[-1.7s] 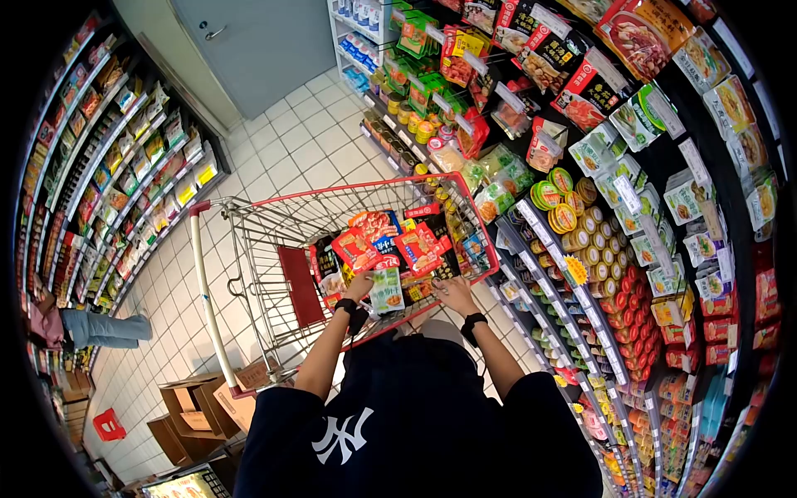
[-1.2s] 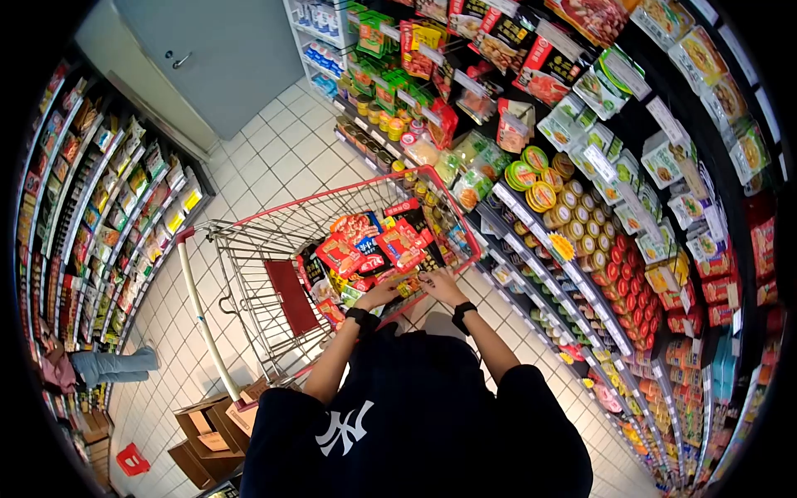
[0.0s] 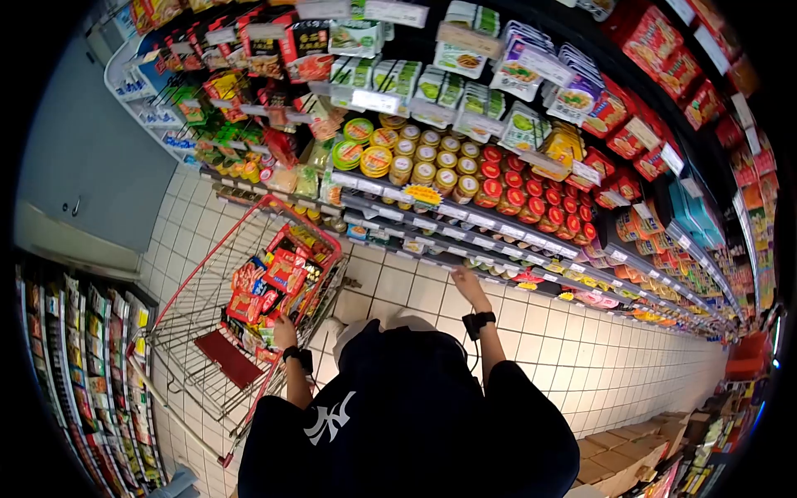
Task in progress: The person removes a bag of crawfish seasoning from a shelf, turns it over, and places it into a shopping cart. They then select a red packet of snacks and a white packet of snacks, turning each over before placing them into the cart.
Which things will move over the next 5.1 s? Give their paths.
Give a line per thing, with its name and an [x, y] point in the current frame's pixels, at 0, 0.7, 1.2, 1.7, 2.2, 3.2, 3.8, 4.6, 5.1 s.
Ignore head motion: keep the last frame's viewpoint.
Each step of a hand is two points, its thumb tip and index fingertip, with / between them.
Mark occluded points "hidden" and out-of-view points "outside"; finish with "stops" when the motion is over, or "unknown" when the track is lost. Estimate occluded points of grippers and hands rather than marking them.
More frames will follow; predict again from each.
white and green dried radish snack packet: [477, 120] [477, 120] [477, 120] [477, 120] [476, 119] [474, 145] [472, 153] [461, 171] [474, 199]
left hand: [282, 310]/[283, 318] [303, 279]/[298, 275] [423, 175]/[427, 166] [448, 131]/[448, 121] [465, 117]/[462, 103] [464, 134]/[458, 135] [465, 141]/[460, 142] [450, 161]/[447, 162] [461, 213]/[462, 202]
right hand: [451, 270]/[452, 264] [467, 268]/[466, 262] [484, 196]/[488, 183] [490, 146]/[499, 134] [491, 131]/[495, 125] [488, 144]/[487, 144] [485, 155]/[481, 154] [471, 177]/[468, 174] [486, 208]/[480, 203]

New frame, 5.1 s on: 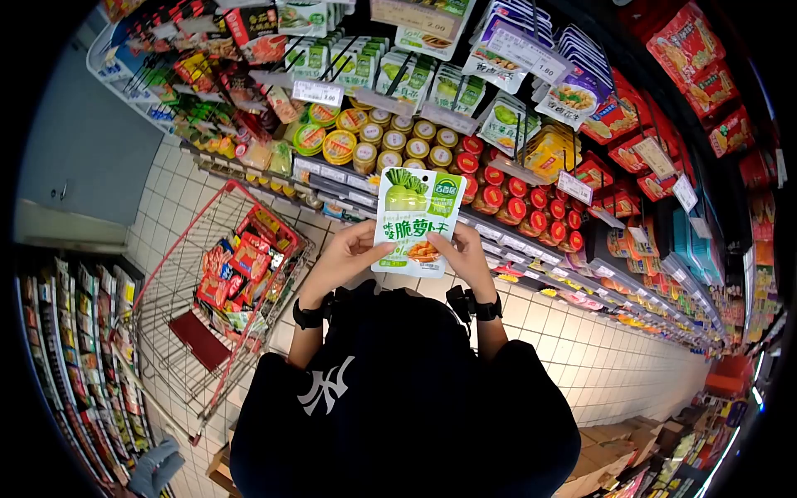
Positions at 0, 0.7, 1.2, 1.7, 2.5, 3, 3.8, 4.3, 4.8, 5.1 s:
white and green dried radish snack packet: [416, 222] [353, 319] [293, 346] [231, 380] [195, 398] [199, 402] [192, 349] [215, 268] [233, 233] [239, 230]
left hand: [389, 245]/[396, 228] [340, 355]/[338, 340] [286, 382]/[284, 367] [232, 409]/[231, 395] [196, 425]/[199, 417] [204, 429]/[202, 418] [181, 369]/[178, 359] [178, 324]/[180, 319] [186, 313]/[190, 312] [188, 316]/[193, 316]
right hand: [428, 236]/[423, 226] [381, 344]/[374, 332] [321, 363]/[313, 352] [252, 398]/[247, 389] [204, 412]/[202, 403] [203, 414]/[201, 404] [185, 340]/[186, 331] [212, 262]/[215, 260] [231, 228]/[233, 227] [238, 225]/[239, 225]

